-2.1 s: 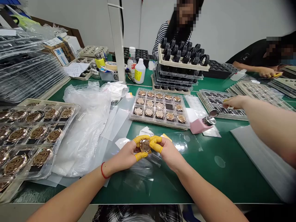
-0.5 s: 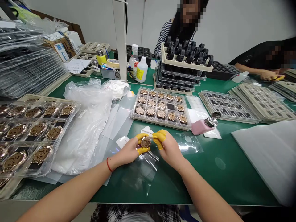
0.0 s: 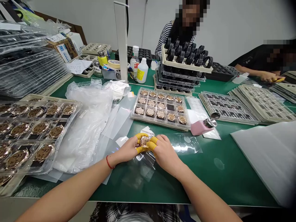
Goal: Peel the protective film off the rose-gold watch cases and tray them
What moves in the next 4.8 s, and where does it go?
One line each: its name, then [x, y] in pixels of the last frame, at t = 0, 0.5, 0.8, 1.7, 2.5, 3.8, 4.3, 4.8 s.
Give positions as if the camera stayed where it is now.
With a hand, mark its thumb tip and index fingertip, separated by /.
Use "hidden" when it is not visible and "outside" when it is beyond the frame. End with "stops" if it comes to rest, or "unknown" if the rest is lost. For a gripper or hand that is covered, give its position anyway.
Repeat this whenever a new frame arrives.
rose-gold watch case: [144, 142] [145, 141] [178, 104] [171, 107] stops
rose-gold watch case: [171, 118] [171, 118] [171, 118] [155, 126] [140, 143] [134, 129] [143, 149] [133, 134]
small white card with yellow edge: [149, 139] [162, 134] stops
small white wiping cloth: [147, 131] [147, 131] [147, 131] [147, 131] [144, 144] [151, 134] hidden hidden
clear plastic backing sheet: [142, 170] [142, 170] [142, 170] [142, 170] [142, 170] hidden [157, 149] [144, 149]
left hand: [150, 148]/[151, 137] [149, 148]/[150, 133] [148, 150]/[150, 142] [148, 147]/[144, 130] [148, 150]/[147, 136] [145, 137]/[137, 122] [143, 155]/[147, 143] [138, 141]/[133, 125]
right hand: [154, 148]/[149, 150] [148, 141]/[147, 132] [176, 105]/[177, 103] [152, 127]/[156, 120] [145, 146]/[144, 146] [139, 181]/[137, 163] [156, 138]/[150, 136] [155, 140]/[151, 134]

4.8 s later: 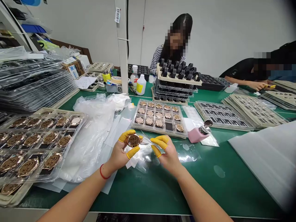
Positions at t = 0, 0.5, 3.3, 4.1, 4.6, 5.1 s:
rose-gold watch case: [134, 141] [134, 141] [144, 148] [98, 170] [113, 159] [128, 149]
clear plastic backing sheet: [144, 155] [143, 158] [160, 171] stops
left hand: [138, 148]/[134, 133] [139, 149]/[134, 134] [151, 158]/[147, 142] [107, 176]/[100, 159] unknown
right hand: [154, 146]/[150, 141] [152, 152]/[149, 144] outside [137, 144]/[133, 140] [225, 137]/[228, 137] unknown

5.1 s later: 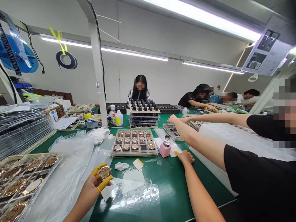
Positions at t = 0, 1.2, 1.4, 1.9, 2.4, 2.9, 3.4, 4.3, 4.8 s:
rose-gold watch case: [105, 173] [100, 157] [100, 156] [115, 167] [114, 164] [118, 169] [122, 173] stops
clear sheet with round film stickers: hidden [110, 178] [106, 193] [109, 182] stops
left hand: [110, 174]/[106, 165] [107, 158]/[101, 152] [106, 155]/[100, 149] [116, 172]/[116, 161] [118, 167]/[117, 158] [122, 174]/[122, 163] [125, 180]/[126, 168] stops

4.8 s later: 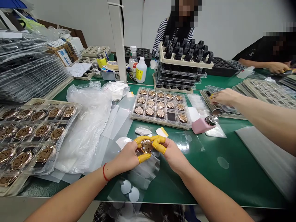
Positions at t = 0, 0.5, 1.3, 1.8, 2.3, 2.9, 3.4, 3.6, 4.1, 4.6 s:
left hand: [150, 154]/[151, 139] [150, 154]/[150, 138] [141, 151]/[142, 144] [147, 152]/[146, 145] [144, 152]/[145, 142] [145, 154]/[146, 150] [145, 153]/[145, 148] [145, 153]/[144, 148] [144, 153]/[147, 142] [144, 154]/[142, 154]
right hand: [152, 144]/[153, 146] [152, 143]/[152, 146] [149, 152]/[146, 153] [149, 154]/[147, 153] [148, 154]/[144, 147] [148, 154]/[139, 151] [150, 150]/[144, 145] [149, 151]/[143, 145] [150, 151]/[143, 149] [150, 151]/[145, 150]

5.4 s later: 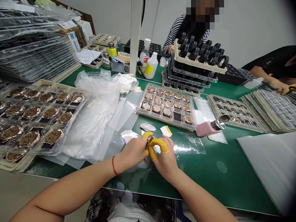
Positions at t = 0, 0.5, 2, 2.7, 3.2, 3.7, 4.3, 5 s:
rose-gold watch case: [150, 142] [152, 143] [154, 143] [153, 141] [152, 143] [151, 143] [153, 139] [179, 116]
small white card with yellow edge: [166, 131] [166, 131] [166, 131] [164, 130] [157, 138] [157, 148] [173, 141] [173, 141]
left hand: [145, 147]/[147, 147] [151, 149]/[153, 144] [157, 152]/[161, 137] [158, 150]/[158, 136] [158, 150]/[161, 139] [160, 153]/[160, 144] [158, 151]/[158, 131] [159, 147]/[159, 139]
right hand: [154, 147]/[151, 143] [153, 143]/[156, 134] [160, 142]/[160, 144] [164, 134]/[167, 132] [161, 143]/[156, 140] [164, 150]/[154, 148] [160, 137]/[159, 128] [189, 119]/[190, 120]

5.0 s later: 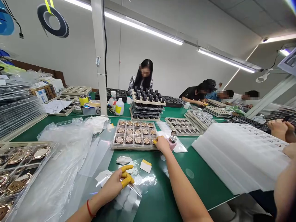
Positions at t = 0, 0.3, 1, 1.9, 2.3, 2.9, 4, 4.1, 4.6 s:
rose-gold watch case: [156, 142] [156, 141] [125, 170] [123, 166] [124, 165] [124, 165] [127, 168] stops
small white card with yellow edge: [146, 166] [146, 166] [146, 166] [146, 166] [146, 166] [146, 166] [144, 162] [143, 161] [134, 167]
small white wiping cloth: [124, 160] [124, 160] [130, 156] stops
left hand: [134, 176]/[135, 168] [133, 174]/[133, 164] [131, 175]/[129, 162] [127, 171]/[124, 158] [128, 172]/[126, 157] [128, 170]/[126, 158] [131, 175]/[130, 162] stops
right hand: [156, 142]/[157, 142] [151, 141]/[151, 140] [128, 160]/[128, 162] [132, 165]/[132, 168] [132, 169]/[133, 172] [135, 160]/[137, 162] [134, 163]/[134, 164] [138, 163]/[139, 161] [138, 168]/[136, 168]

